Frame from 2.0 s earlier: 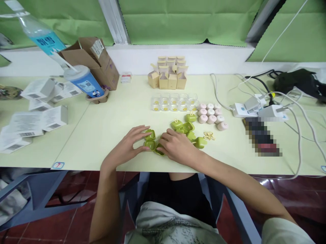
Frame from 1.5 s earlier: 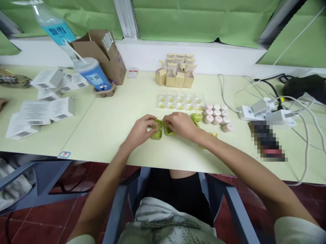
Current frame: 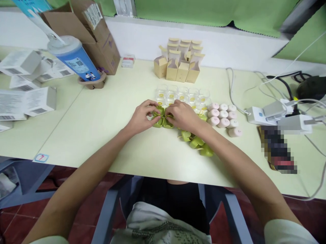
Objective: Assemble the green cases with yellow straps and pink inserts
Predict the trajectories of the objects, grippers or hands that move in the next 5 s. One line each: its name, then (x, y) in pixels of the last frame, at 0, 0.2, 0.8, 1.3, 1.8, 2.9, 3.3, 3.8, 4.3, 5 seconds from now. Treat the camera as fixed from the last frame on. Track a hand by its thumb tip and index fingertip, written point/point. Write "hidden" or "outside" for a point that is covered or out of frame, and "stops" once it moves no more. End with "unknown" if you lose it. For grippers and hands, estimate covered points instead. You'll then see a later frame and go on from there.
green case half: (203, 117) (203, 117) (203, 117) (203, 117) (203, 117) (205, 102) (222, 65) (217, 69) (226, 68) (203, 62)
left hand: (160, 116)/(160, 115) (160, 116)/(160, 115) (161, 116)/(159, 115) (161, 116)/(158, 114) (162, 116)/(159, 113) (193, 113)/(201, 93) (226, 88)/(221, 54) (234, 83)/(224, 60) (241, 86)/(230, 57) (209, 85)/(205, 61)
right hand: (169, 116)/(167, 116) (169, 115)/(167, 116) (171, 114)/(169, 117) (171, 114)/(169, 116) (171, 114)/(169, 116) (210, 100)/(203, 102) (221, 71)/(233, 68) (227, 59)/(230, 67) (223, 68)/(214, 64) (219, 117)/(209, 120)

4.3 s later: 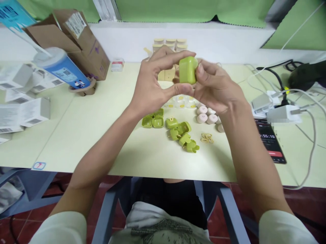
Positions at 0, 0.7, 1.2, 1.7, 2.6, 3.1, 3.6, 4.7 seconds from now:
green case half: (188, 70) (171, 65) (168, 99) hidden hidden hidden hidden hidden
green case half with ears: (172, 123) (172, 123) (172, 123) (206, 100) (192, 94) (197, 100) (196, 99) (189, 108)
yellow strap: (172, 120) (172, 120) (172, 120) (215, 92) hidden hidden hidden hidden
left hand: (202, 87)/(197, 58) (182, 86)/(177, 63) (166, 108)/(170, 99) (171, 112)/(172, 104) (196, 105)/(199, 88) (199, 113)/(200, 100) (196, 109)/(201, 100) (177, 104)/(186, 106)
right hand: (186, 70)/(185, 65) (202, 115)/(193, 119) (181, 117)/(175, 115) (211, 93)/(216, 93) (197, 95)/(201, 92) (199, 98)/(203, 101) (194, 101)/(199, 101) (177, 111)/(180, 102)

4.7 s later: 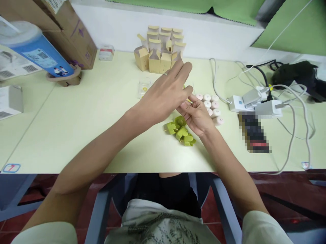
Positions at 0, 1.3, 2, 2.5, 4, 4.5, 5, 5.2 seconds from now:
green case half with ears: (187, 100) (173, 119) (165, 109) (164, 106) (163, 104) stops
green case half: (180, 122) (180, 122) (180, 122) (180, 122) (180, 122) (180, 122) (183, 128) (185, 119)
left hand: (176, 96)/(184, 98) (170, 118)/(171, 113) (146, 107)/(145, 103) (148, 111)/(146, 111) (149, 109)/(147, 107) (148, 108)/(147, 107) (149, 109)/(149, 108) (162, 125)/(169, 123)
right hand: (177, 103)/(178, 94) (173, 147)/(169, 135) (172, 113)/(168, 114) (167, 109)/(164, 114) (171, 109)/(162, 102) (168, 107)/(163, 107) (188, 127)/(176, 127) (184, 117)/(180, 119)

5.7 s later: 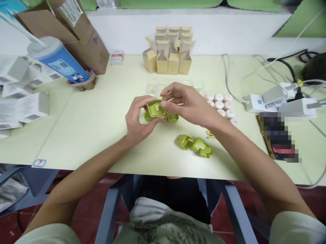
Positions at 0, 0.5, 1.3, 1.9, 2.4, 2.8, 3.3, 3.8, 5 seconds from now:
green case half: (156, 108) (149, 102) (153, 111) (156, 110) (157, 109) (158, 116) (166, 135) hidden (164, 133)
green case half: (198, 144) (198, 144) (198, 144) (198, 144) (198, 144) (198, 144) (198, 144) (198, 144) (176, 135)
yellow strap: (158, 108) hidden hidden (154, 111) (168, 119) (170, 115) (218, 129) hidden hidden
left hand: (168, 123)/(156, 100) (158, 121)/(141, 97) (160, 122)/(145, 102) (164, 119)/(152, 100) (159, 114)/(164, 105) (158, 118)/(159, 113) (166, 137)/(174, 130) (183, 148)/(189, 134) (177, 139)/(182, 128)
right hand: (155, 109)/(163, 101) (155, 104)/(159, 100) (152, 110)/(161, 109) (150, 98)/(165, 110) (154, 99)/(156, 106) (156, 109)/(161, 111) (218, 129)/(216, 132) (210, 134)/(210, 125) (180, 138)/(175, 136)

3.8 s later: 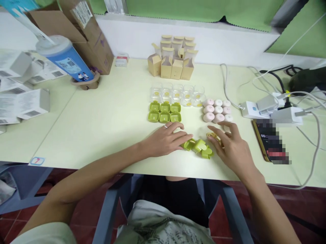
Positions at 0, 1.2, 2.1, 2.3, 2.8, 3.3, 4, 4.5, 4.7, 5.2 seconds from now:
green case half: (200, 146) (180, 135) (152, 136) stops
green case half: (188, 144) hidden (188, 140) (188, 138) (189, 114) (183, 118) (191, 119) (203, 114) (196, 104) (189, 138)
yellow strap: hidden hidden hidden hidden hidden (193, 119) (203, 121) (206, 124) (207, 125) (209, 127)
left hand: (185, 148)/(191, 135) (182, 139)/(186, 129) (150, 140)/(147, 135) (150, 140)/(153, 136) (157, 117)/(151, 113) (184, 130)/(191, 109) (197, 129)/(204, 109) (209, 126)/(209, 105) (201, 114)/(200, 95) (187, 140)/(198, 131)
right hand: (211, 136)/(210, 127) (184, 138)/(180, 136) (213, 133)/(213, 137) (194, 136)/(190, 137) (195, 114)/(196, 112) (194, 121)/(194, 117) (206, 120)/(202, 119) (213, 114)/(196, 112) (208, 113)/(196, 116) (211, 118)/(206, 122)

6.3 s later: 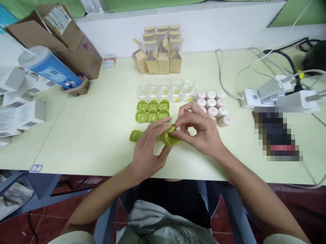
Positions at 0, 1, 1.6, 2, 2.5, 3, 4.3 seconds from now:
green case half: (136, 136) hidden hidden hidden hidden (133, 138) (153, 151)
green case half: hidden (171, 136) (171, 136) (171, 136) (171, 136) (171, 136) (173, 148)
green case half with ears: (171, 136) (164, 113) (156, 110) (156, 110) (167, 125) (176, 123) (175, 134)
left hand: (171, 139)/(173, 123) (161, 120)/(168, 109) (152, 115)/(154, 99) (153, 115)/(155, 100) (168, 142)/(169, 117) (130, 137)/(134, 133) (152, 137)/(158, 141)
right hand: (170, 132)/(174, 128) (186, 118)/(191, 116) (191, 131)/(185, 127) (208, 136)/(207, 140) (172, 139)/(164, 138) (172, 131)/(170, 127) (175, 140)/(172, 140)

